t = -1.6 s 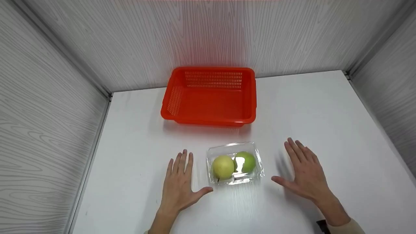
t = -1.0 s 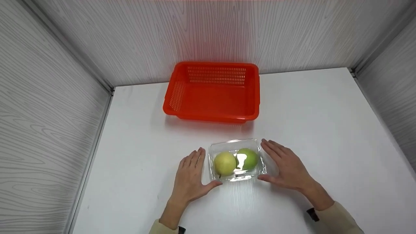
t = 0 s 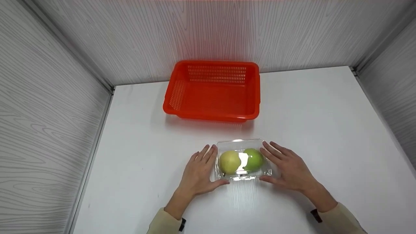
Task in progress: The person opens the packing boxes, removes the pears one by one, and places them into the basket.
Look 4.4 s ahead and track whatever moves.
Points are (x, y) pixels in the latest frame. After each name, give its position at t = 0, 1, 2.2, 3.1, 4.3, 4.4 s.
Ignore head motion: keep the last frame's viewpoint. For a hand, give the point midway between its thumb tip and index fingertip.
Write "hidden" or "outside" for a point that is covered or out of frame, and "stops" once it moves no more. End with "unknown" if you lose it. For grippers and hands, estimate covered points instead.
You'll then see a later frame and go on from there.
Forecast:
left hand: (220, 161) (214, 167) (216, 173) (217, 171) stops
right hand: (257, 160) (257, 165) (221, 174) (222, 172) (222, 170) (222, 169)

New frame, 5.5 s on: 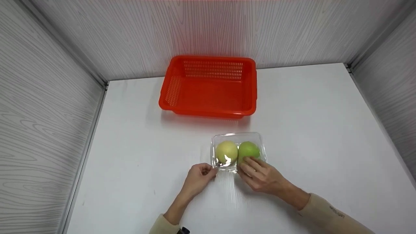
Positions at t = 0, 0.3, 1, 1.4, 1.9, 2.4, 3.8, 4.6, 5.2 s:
left hand: (214, 168) (213, 167) (230, 173) (243, 169) (248, 167) (247, 168) (229, 167) (205, 141) (207, 148)
right hand: (238, 165) (255, 161) (258, 162) (256, 163) (254, 162) (255, 163) (262, 143) (261, 134) (264, 126)

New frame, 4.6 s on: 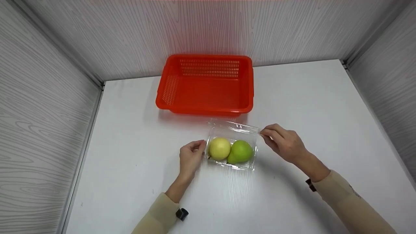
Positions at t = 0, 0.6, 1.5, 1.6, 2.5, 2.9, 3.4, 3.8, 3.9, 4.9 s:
yellow pear: (220, 148) (220, 148) (220, 148) (220, 148) (220, 148) (220, 148) (220, 148) (220, 148) (221, 165) (219, 165)
left hand: (203, 139) (205, 146) (207, 159) stops
right hand: (259, 131) (261, 123) (252, 104) (252, 103) (258, 99) (244, 121) (226, 149) (219, 161) (218, 163) (215, 165)

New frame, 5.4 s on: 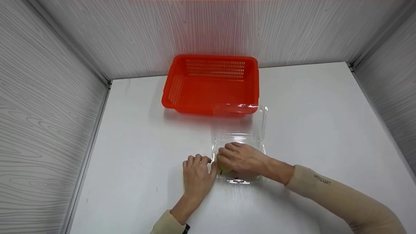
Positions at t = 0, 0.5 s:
yellow pear: (226, 161) (226, 145)
right hand: (220, 162) (222, 144)

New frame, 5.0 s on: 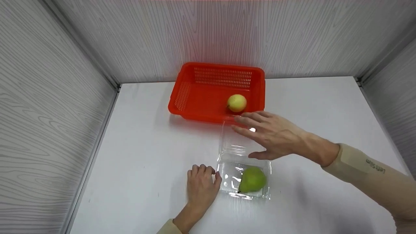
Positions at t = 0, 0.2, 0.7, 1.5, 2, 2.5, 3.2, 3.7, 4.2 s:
green pear: (253, 179) (253, 179) (253, 179) (251, 183) (250, 182) (249, 181) (247, 178) (244, 151) (242, 116)
right hand: (239, 140) (240, 151) (245, 168) (240, 183) (243, 179) (242, 177) (242, 172) (241, 148) (239, 114)

